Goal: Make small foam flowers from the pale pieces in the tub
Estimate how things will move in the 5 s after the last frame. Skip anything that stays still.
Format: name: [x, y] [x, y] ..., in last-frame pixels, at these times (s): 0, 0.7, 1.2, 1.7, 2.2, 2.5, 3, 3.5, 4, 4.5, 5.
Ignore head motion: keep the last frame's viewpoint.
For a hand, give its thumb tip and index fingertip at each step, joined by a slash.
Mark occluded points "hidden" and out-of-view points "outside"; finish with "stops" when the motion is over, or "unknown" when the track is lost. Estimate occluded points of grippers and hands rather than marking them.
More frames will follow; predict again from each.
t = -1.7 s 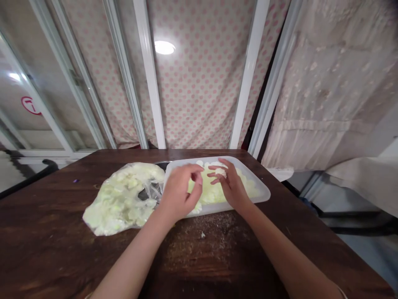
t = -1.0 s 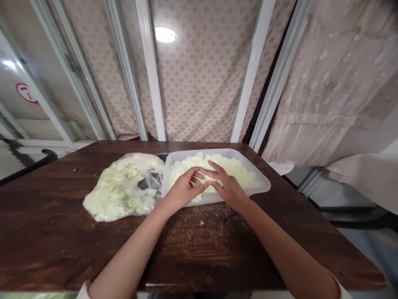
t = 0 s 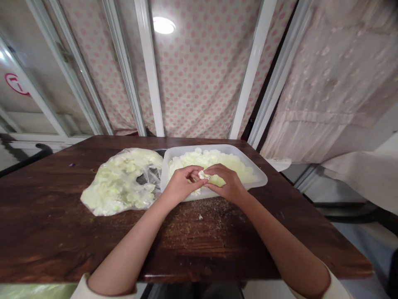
small white foam flower with green center: [203, 175] [204, 178] [204, 178] [205, 177] [205, 178] [205, 179] [204, 178] [204, 180] [204, 181] stops
left hand: [207, 181]/[205, 171] [206, 185]/[205, 174] [205, 185]/[205, 174] [204, 183]/[204, 168] [205, 184]/[205, 168] [205, 185]/[206, 170] [205, 175]/[208, 173] [204, 176]/[208, 177] [201, 178]/[210, 176] [205, 182]/[207, 184] [197, 176]/[205, 173]
right hand: [206, 184]/[204, 174] [210, 174]/[210, 177] [214, 169]/[217, 153] [207, 178]/[206, 173] [207, 178]/[208, 177] [207, 178]/[209, 177] [210, 177]/[213, 179] [208, 180]/[210, 182] [208, 181]/[209, 183] [208, 185]/[206, 187] [208, 185]/[208, 186]

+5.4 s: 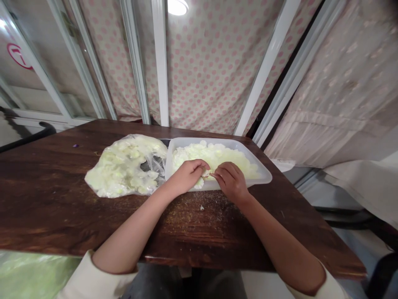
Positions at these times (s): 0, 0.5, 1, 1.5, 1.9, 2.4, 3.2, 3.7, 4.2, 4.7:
small white foam flower with green center: [208, 174] [208, 171] [206, 169] [200, 163] [201, 165] [202, 171] [199, 210] stops
small white foam flower with green center: hidden hidden [215, 170] [218, 172] [193, 195] [177, 205] stops
stack of pale foam petal pieces: hidden hidden hidden hidden hidden hidden [210, 169] [196, 160] [211, 169] [211, 172]
left hand: [203, 168]/[210, 170] [209, 172]/[214, 170] [206, 169]/[209, 160] [200, 163]/[194, 152] [198, 164]/[197, 156] [202, 171]/[199, 163] [205, 167]/[212, 164] [198, 159]/[198, 159] [211, 168]/[208, 171] [211, 169]/[212, 177]
right hand: [214, 173]/[214, 177] [217, 170]/[218, 165] [217, 172]/[214, 170] [217, 174]/[215, 173] [199, 195]/[198, 193] [205, 187]/[204, 188] [211, 170]/[212, 173] [217, 167]/[216, 173] [214, 169]/[218, 179] [215, 173]/[219, 183]

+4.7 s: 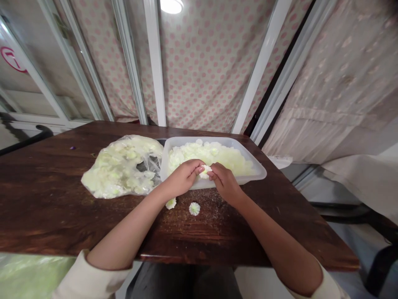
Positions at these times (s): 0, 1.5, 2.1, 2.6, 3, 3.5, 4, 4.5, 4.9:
left hand: [205, 167]/[206, 175] [208, 169]/[199, 179] [207, 168]/[198, 177] [207, 169]/[200, 179] [207, 169]/[199, 180] [207, 168]/[199, 179] [207, 168]/[199, 179] [206, 169]/[199, 180] [203, 164]/[196, 176]

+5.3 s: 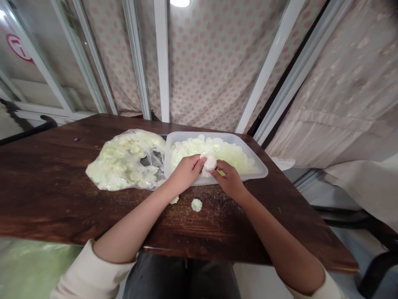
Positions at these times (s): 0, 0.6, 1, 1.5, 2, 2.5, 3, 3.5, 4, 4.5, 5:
left hand: [206, 157]/[201, 170] [207, 158]/[204, 170] [207, 159]/[204, 171] [208, 162]/[200, 172] [208, 163]/[202, 172] [208, 162]/[202, 171] [208, 163]/[201, 171] [208, 166]/[204, 173] [209, 166]/[205, 174] [205, 163]/[209, 160] [209, 168]/[216, 162]
right hand: [209, 170]/[212, 174] [212, 167]/[214, 170] [217, 163]/[218, 159] [215, 164]/[219, 169] [217, 164]/[212, 165] [215, 163]/[224, 170] [224, 157]/[232, 169] [212, 169]/[209, 164] [211, 167]/[218, 172] [223, 159]/[227, 151] [211, 166]/[215, 167]

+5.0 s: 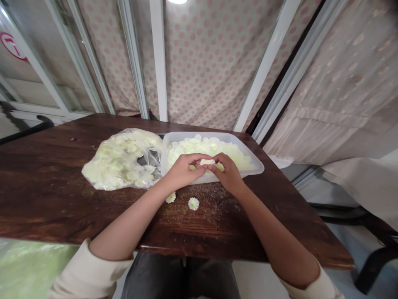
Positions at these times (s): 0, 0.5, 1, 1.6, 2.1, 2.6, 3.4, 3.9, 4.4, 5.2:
stack of pale foam petal pieces: [207, 162] [205, 165] [205, 167] [206, 168] [199, 162] [206, 169] [196, 162] [193, 163] [193, 164] [204, 167]
left hand: [205, 166]/[212, 160] [206, 161]/[207, 162] [209, 166]/[206, 172] [210, 165]/[199, 175] [203, 157]/[202, 160] [208, 163]/[204, 169] [199, 155]/[199, 162] [197, 152]/[188, 163] [195, 152]/[191, 160] [208, 164]/[203, 167]
right hand: [207, 165]/[212, 166] [208, 166]/[213, 169] [211, 164]/[215, 174] [211, 164]/[213, 173] [215, 160]/[218, 169] [211, 164]/[216, 174] [207, 168]/[214, 174] [212, 163]/[216, 172] [211, 164]/[215, 173] [209, 167]/[215, 175]

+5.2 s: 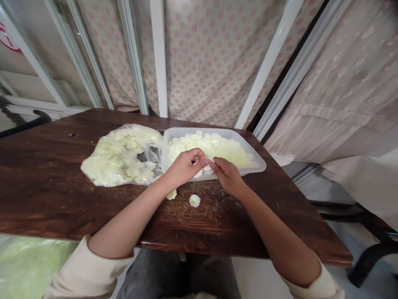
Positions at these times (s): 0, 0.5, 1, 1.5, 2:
left hand: [210, 160]/[205, 164] [204, 155]/[197, 165] [205, 157]/[197, 169] [206, 161]/[200, 172] [197, 153]/[194, 165]
right hand: [211, 164]/[217, 172] [210, 166]/[213, 172] [209, 166]/[207, 164] [208, 166]/[209, 166] [210, 165]/[212, 168]

